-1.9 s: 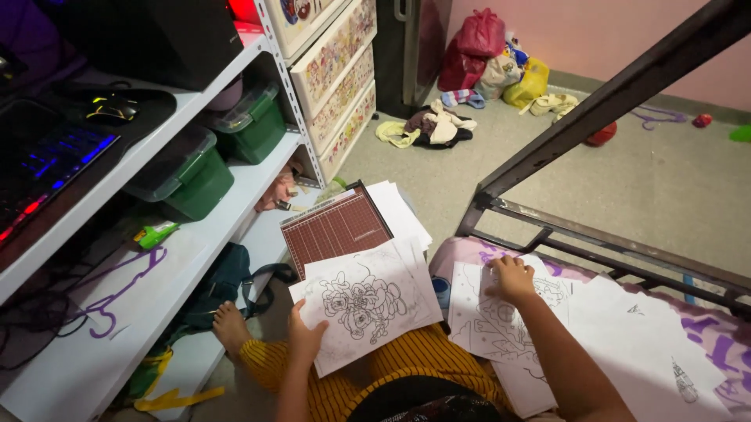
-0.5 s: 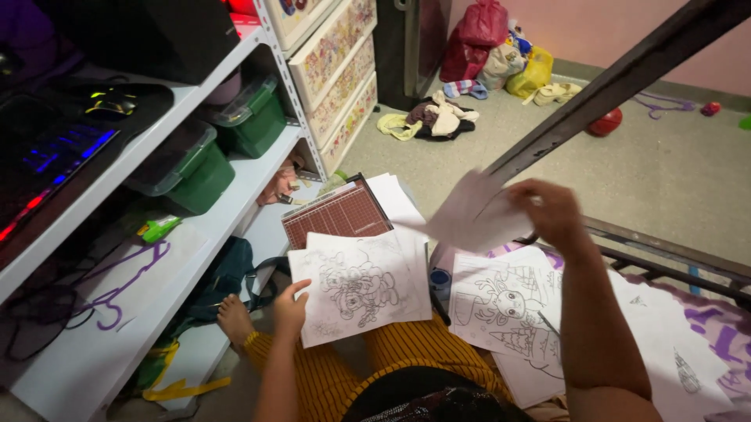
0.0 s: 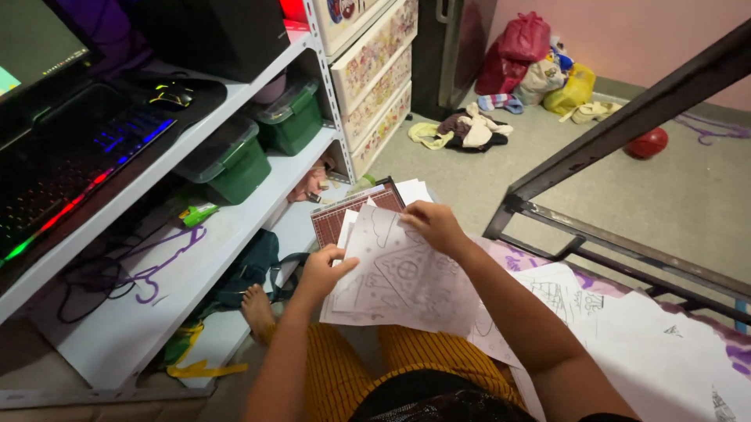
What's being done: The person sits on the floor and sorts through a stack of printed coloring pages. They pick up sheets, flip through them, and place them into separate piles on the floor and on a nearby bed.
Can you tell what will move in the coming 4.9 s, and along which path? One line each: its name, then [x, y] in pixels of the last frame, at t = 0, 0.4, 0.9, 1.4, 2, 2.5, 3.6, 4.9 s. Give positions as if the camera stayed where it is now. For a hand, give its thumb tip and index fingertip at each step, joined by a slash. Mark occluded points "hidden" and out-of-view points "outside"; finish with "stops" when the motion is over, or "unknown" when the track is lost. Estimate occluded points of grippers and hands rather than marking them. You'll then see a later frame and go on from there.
stack of coloring pages: [352, 281] [369, 276] [368, 278] [369, 281] [366, 282] [376, 281] [355, 280] [354, 276]
gingerbread house coloring page: [405, 272] [375, 262] [373, 266] [374, 271] [378, 270] [379, 275] [360, 282] hidden
reindeer coloring page: [549, 299] [549, 299] [530, 309] [521, 280] [508, 236] [445, 278] [381, 233] [355, 263]
left hand: [356, 261]/[351, 257] [328, 256]/[322, 255] [325, 265]/[318, 263] [329, 274]/[321, 270] [322, 256]/[322, 247] [354, 240]/[360, 215] [331, 281]/[322, 268] [421, 300]/[407, 292]
right hand: [401, 219]/[403, 213] [516, 270]/[515, 251] [529, 312]/[531, 274] [508, 249]/[508, 241] [572, 192]/[573, 187] [479, 240]/[484, 233] [470, 285]/[467, 276] [420, 294]/[415, 289]

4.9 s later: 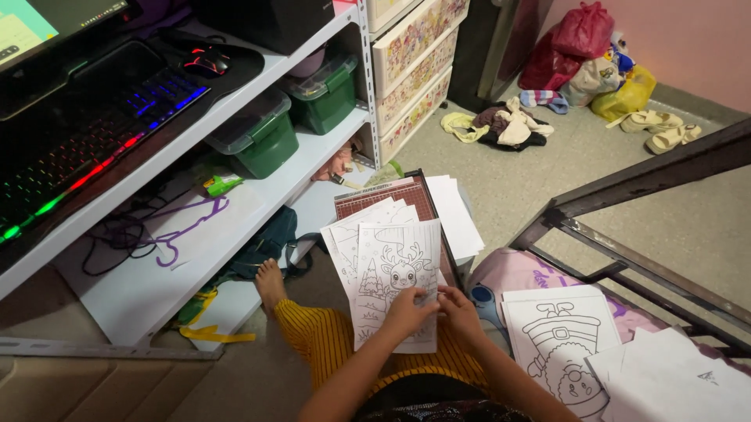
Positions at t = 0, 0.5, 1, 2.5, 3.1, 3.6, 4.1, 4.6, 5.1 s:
left hand: [440, 303]/[426, 291] [440, 309]/[426, 296] [444, 315]/[428, 299] [445, 310]/[428, 300] [438, 314]/[423, 305] [411, 307]/[408, 303] [416, 314]/[420, 305] [439, 319]/[425, 306] [436, 317]/[422, 306]
right hand: [439, 296]/[434, 289] [437, 298]/[437, 293] [437, 296]/[434, 294] [437, 300]/[433, 295] [429, 299]/[432, 292] [430, 303]/[435, 294] [432, 303]/[433, 293] [429, 304]/[432, 295] [425, 306]/[431, 294]

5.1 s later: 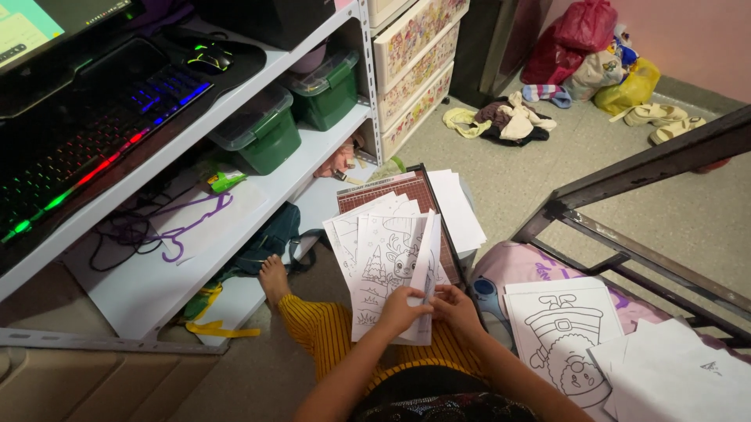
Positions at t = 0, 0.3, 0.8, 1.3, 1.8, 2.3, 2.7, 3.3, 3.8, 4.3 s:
stack of coloring pages: [375, 263] [376, 263] [383, 267] [379, 265] [379, 264] [378, 264] [378, 264] [387, 269] [396, 273] [386, 276]
reindeer coloring page: [394, 277] [389, 276] [376, 278] [389, 278] [387, 278] [387, 278] [386, 278] [370, 277] [353, 271] [374, 273]
left hand: [438, 309]/[424, 298] [418, 303]/[413, 298] [393, 301]/[404, 294] [437, 307]/[425, 303] [433, 307]/[424, 303] [431, 308]/[422, 301] [431, 307]/[421, 302] [406, 300]/[402, 299] [362, 289]/[359, 286] [412, 293]/[408, 300]
right hand: [427, 298]/[433, 286] [430, 299]/[435, 288] [435, 290]/[433, 291] [429, 295]/[431, 291] [428, 297]/[431, 290] [426, 299]/[431, 290] [427, 299]/[432, 289] [437, 301]/[442, 283] [443, 300]/[432, 295] [431, 289]/[430, 299]

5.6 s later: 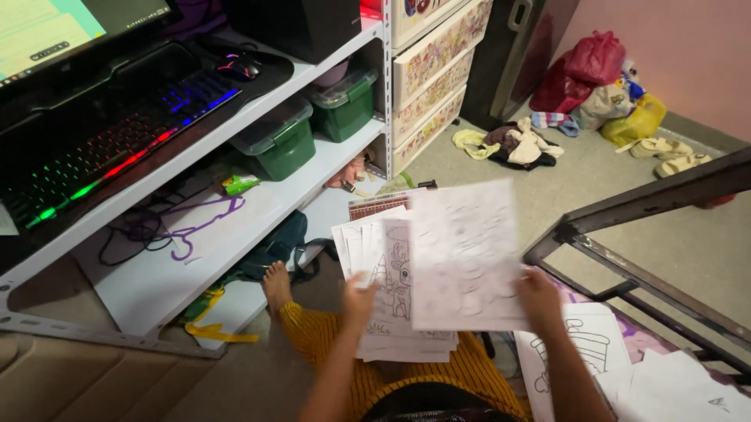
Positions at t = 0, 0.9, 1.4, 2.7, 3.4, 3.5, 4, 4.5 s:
stack of coloring pages: [390, 287] [409, 277] [415, 238] [426, 252] [412, 267] [413, 270] [405, 272] [396, 269]
Mickey Mouse coloring page: [467, 256] [413, 284] [412, 240] [416, 252] [384, 277] [385, 280] stops
Santa coloring pages: [577, 361] [577, 361] [577, 361] [577, 361] [580, 368] [580, 370] [569, 374] [571, 364]
left hand: [379, 281]/[369, 278] [373, 293]/[365, 277] [377, 253]/[363, 245] [385, 255]/[378, 248] [368, 281]/[361, 279] [369, 285]/[362, 283] [373, 279]/[364, 277] [369, 286]/[344, 251]
right hand: [512, 283]/[518, 274] [440, 292]/[452, 278] [439, 253]/[445, 245] [441, 257]/[447, 241] [595, 355]/[609, 343] [595, 353]/[617, 338] [585, 340]/[594, 300] [509, 300]/[511, 284]

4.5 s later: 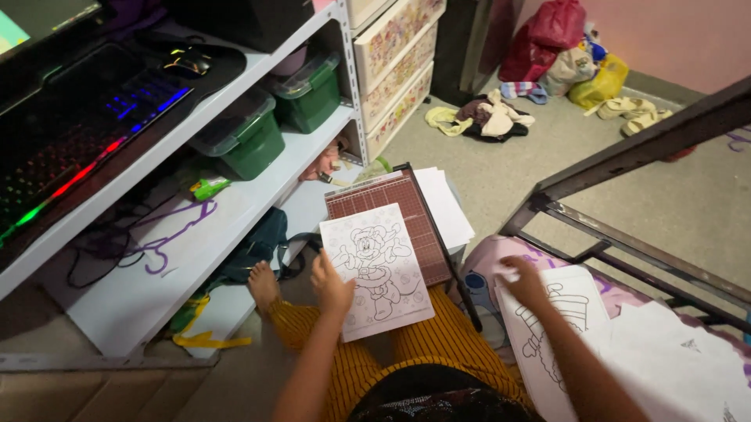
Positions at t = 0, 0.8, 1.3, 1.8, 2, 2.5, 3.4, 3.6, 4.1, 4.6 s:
stack of coloring pages: [377, 272] [382, 268] [389, 266] [393, 272] [397, 269] [396, 271] [358, 253] stops
Mickey Mouse coloring page: [377, 272] [373, 270] [376, 269] [377, 271] [378, 270] [378, 270] [345, 275] hidden hidden hidden
Santa coloring pages: [561, 334] [561, 334] [561, 334] [562, 346] [563, 344] [564, 332] [443, 254] [418, 255] [418, 279] [419, 280]
left hand: [356, 283]/[327, 251] [393, 316]/[387, 289] [391, 306]/[381, 292] [402, 315]/[392, 298] [402, 315]/[393, 299] [401, 314]/[392, 299] [397, 262]/[382, 247] [377, 255]/[363, 241] [363, 243]/[330, 207] [356, 233]/[347, 208]
right hand: [496, 279]/[496, 263] [427, 283]/[422, 289] [436, 298]/[434, 289] [549, 314]/[535, 271] [546, 310]/[531, 267] [551, 289]/[538, 266] [488, 285]/[491, 278] [478, 302]/[472, 293] [465, 308]/[452, 296] [456, 304]/[448, 290]

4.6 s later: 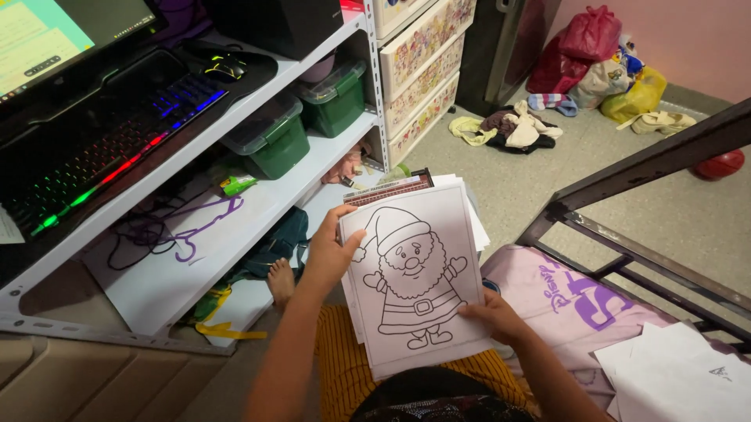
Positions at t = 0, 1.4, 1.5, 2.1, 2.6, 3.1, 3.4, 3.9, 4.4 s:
left hand: [362, 232]/[355, 208] [405, 349]/[408, 340] [404, 340]/[407, 331] [374, 266]/[356, 233] [374, 266]/[352, 233] [373, 266]/[355, 233] [370, 257]/[356, 229] [406, 223]/[406, 204] [453, 227]/[466, 205]

